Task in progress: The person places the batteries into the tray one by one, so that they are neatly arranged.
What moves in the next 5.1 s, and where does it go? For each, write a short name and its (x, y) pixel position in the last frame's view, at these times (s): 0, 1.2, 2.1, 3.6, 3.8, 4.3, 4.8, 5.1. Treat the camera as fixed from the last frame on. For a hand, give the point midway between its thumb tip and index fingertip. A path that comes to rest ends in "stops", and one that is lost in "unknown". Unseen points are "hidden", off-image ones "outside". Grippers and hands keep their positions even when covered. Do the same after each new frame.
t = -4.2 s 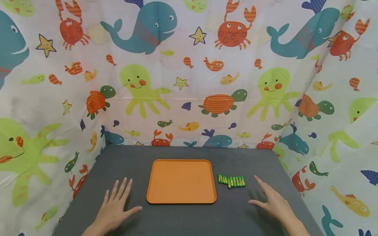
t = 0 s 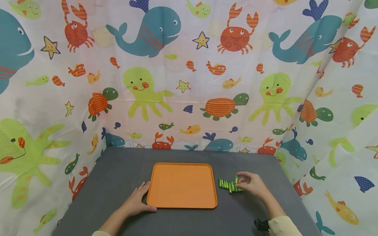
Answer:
green and yellow battery: (236, 180) (217, 170) (200, 171) (175, 174) (173, 176) (167, 180) stops
right hand: (237, 179) (218, 169) (201, 171) (176, 174) (174, 176) (169, 180) stops

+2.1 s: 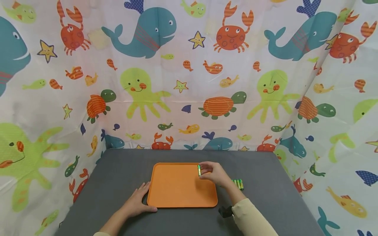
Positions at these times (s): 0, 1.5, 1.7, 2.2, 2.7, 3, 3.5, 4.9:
green and yellow battery: (200, 170) (175, 173) (172, 175) (167, 180) stops
right hand: (200, 170) (175, 173) (174, 176) (168, 180) (168, 181) (169, 179) (172, 174) (203, 173)

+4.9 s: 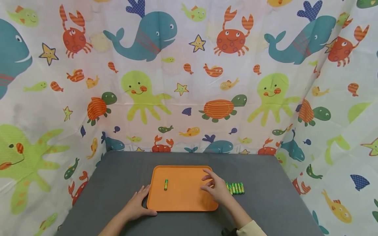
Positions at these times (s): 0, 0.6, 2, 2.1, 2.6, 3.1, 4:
green and yellow battery: (242, 187) (242, 187) (242, 187) (242, 188) (243, 189) (245, 185) (232, 175)
right hand: (202, 177) (222, 178) (242, 188) (242, 188) (243, 189) (245, 185) (232, 175)

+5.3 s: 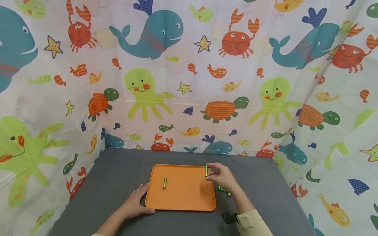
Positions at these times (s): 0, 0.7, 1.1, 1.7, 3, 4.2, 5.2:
green and yellow battery: (207, 171) (198, 170) (190, 172) (181, 174) (169, 181) (168, 184) (168, 184)
right hand: (207, 171) (198, 170) (191, 171) (181, 174) (171, 181) (172, 181) (183, 176)

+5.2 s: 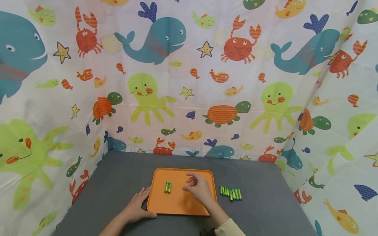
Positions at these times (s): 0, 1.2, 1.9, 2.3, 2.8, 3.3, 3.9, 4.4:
right hand: (185, 180) (208, 177) (224, 180) (234, 185) (239, 191) (240, 193) (243, 195) (241, 188)

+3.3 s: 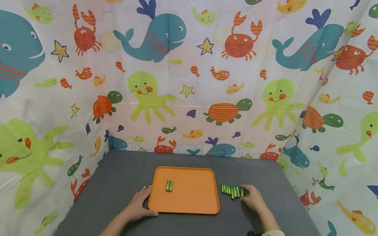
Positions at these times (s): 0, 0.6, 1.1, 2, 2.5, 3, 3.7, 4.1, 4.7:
green and yellow battery: (242, 192) (244, 194) (242, 188) (228, 173) (215, 175) (203, 178) (191, 180) (184, 181) (177, 184)
right hand: (242, 192) (244, 193) (243, 186) (227, 173) (215, 175) (203, 177) (191, 180) (184, 181) (178, 183)

